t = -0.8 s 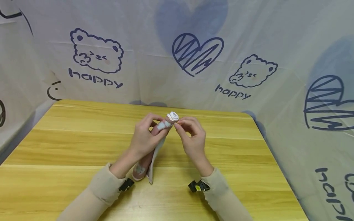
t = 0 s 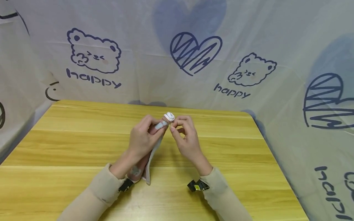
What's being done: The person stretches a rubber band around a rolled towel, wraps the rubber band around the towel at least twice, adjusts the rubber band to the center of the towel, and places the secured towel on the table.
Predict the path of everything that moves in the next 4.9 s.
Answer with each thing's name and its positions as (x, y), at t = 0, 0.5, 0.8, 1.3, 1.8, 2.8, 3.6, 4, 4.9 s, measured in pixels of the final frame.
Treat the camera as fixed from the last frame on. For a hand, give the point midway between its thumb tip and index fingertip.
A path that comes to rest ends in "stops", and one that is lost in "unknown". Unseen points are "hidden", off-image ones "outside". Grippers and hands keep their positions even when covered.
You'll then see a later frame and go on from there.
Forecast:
rolled pink and pale blue towel: (149, 151) (154, 150) (157, 153) (157, 151) (156, 154) (154, 151) (161, 159) (163, 164) (158, 165)
yellow rubber band: (168, 124) (171, 122) (172, 122) (170, 123) (168, 125) (168, 125) (170, 127) (171, 131) (171, 133)
left hand: (162, 125) (163, 122) (162, 124) (164, 125) (163, 126) (166, 127) (167, 126) (167, 129) (170, 133)
right hand: (170, 127) (173, 123) (174, 123) (173, 124) (170, 128) (176, 119) (175, 121) (173, 123) (174, 127)

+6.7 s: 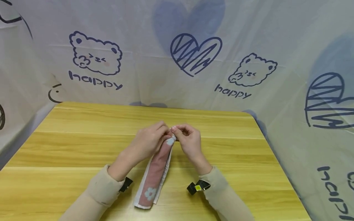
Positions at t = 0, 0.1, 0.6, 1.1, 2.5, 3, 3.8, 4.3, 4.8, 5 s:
rolled pink and pale blue towel: (158, 165) (158, 164) (160, 164) (162, 165) (167, 165) (164, 164) (161, 165) (158, 160) (163, 164) (173, 166)
yellow rubber band: (171, 134) (172, 134) (174, 135) (174, 136) (175, 136) (176, 136) (176, 139) (172, 137) (175, 137) (179, 139)

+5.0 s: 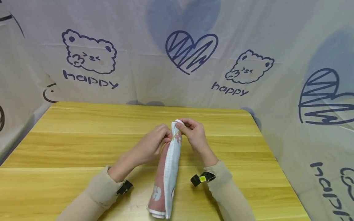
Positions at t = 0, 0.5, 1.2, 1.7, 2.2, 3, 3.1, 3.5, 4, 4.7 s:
rolled pink and pale blue towel: (169, 165) (157, 159) (157, 161) (156, 159) (167, 163) (158, 159) (159, 158) (160, 157) (160, 157) (168, 162)

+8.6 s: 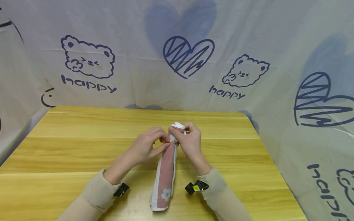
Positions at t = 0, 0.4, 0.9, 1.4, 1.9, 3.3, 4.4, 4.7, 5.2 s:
rolled pink and pale blue towel: (168, 164) (167, 164) (164, 163) (165, 164) (171, 163) (163, 162) (170, 162) (168, 163) (164, 157)
left hand: (168, 141) (167, 143) (163, 143) (164, 144) (166, 147) (167, 145) (169, 148) (169, 148) (164, 141)

